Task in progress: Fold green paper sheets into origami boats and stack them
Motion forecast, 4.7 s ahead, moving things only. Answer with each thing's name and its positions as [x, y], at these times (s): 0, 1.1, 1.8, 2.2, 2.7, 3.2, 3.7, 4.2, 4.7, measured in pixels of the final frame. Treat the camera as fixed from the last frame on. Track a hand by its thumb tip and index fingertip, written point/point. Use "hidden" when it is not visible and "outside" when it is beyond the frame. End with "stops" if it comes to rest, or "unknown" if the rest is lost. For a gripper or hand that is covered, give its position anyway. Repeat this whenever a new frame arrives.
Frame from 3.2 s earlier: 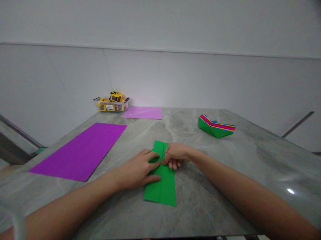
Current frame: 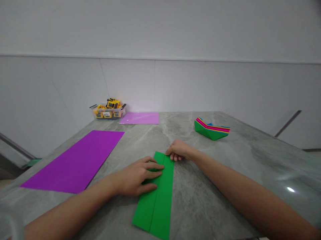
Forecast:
folded green paper sheet: [157, 193] [157, 195] [157, 195] [156, 194] [154, 194] [146, 196] [146, 175] [153, 194] [151, 206]
left hand: [157, 190]/[167, 177] [155, 190]/[163, 164] [154, 190]/[163, 165] [155, 178]/[159, 169] [146, 155]/[138, 167] [135, 140]/[134, 149] [147, 166]/[151, 159] [151, 186]/[157, 178] [152, 193]/[155, 190]
right hand: [165, 155]/[169, 157] [163, 164]/[167, 165] [159, 177]/[164, 177] [158, 180]/[164, 177] [158, 180]/[155, 175] [156, 181]/[154, 170] [156, 162]/[156, 156] [157, 189]/[160, 185] [155, 195]/[157, 191]

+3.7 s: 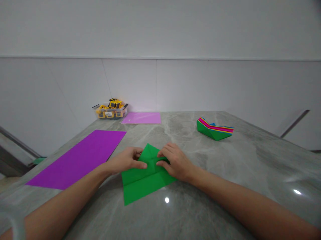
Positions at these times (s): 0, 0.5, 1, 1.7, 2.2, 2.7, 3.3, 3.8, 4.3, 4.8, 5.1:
folded green paper sheet: [147, 175] [155, 194] [153, 206] [156, 158] [158, 161] [158, 179] [159, 194] [160, 195] [162, 189] [158, 169] [157, 161]
left hand: [149, 166]/[153, 159] [153, 187]/[159, 178] [154, 193]/[157, 190] [152, 152]/[153, 148] [153, 157]/[147, 163] [153, 166]/[155, 165] [157, 179]/[158, 178] [160, 178]/[158, 182] [157, 156]/[153, 167] [156, 166]/[156, 160] [155, 159]/[152, 153]
right hand: [158, 162]/[158, 156] [159, 189]/[162, 185] [157, 195]/[159, 191] [155, 157]/[153, 147] [156, 160]/[154, 152] [159, 176]/[152, 164] [156, 173]/[154, 163] [157, 159]/[161, 161] [156, 156]/[156, 151] [155, 168]/[155, 165] [155, 162]/[154, 158]

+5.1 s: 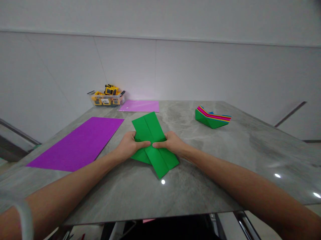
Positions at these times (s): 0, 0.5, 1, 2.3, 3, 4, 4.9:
folded green paper sheet: [154, 145] [141, 130] [144, 125] [152, 122] [151, 139] [157, 138] [156, 131]
left hand: [153, 144]/[150, 139] [142, 131]/[139, 126] [134, 122]/[134, 122] [137, 125]/[121, 112] [137, 144]/[142, 135] [145, 150]/[145, 138] [152, 140]/[146, 129]
right hand: [152, 147]/[152, 143] [155, 149]/[155, 147] [162, 134]/[166, 136] [164, 132]/[159, 130] [162, 137]/[155, 130] [160, 139]/[159, 140] [161, 132]/[157, 129]

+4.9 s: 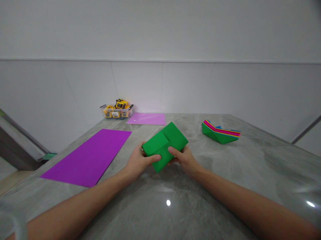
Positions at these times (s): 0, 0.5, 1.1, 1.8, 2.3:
folded green paper sheet: [165, 147] [161, 156] [157, 151] [156, 150] [163, 167]
left hand: [161, 156]/[154, 143] [159, 153]/[159, 152] [157, 150]/[157, 148] [156, 151]/[155, 149] [165, 164]/[164, 162]
right hand: [169, 148]/[165, 144] [162, 158]/[159, 151] [158, 166]/[156, 162] [162, 158]/[164, 168] [175, 139]/[180, 158]

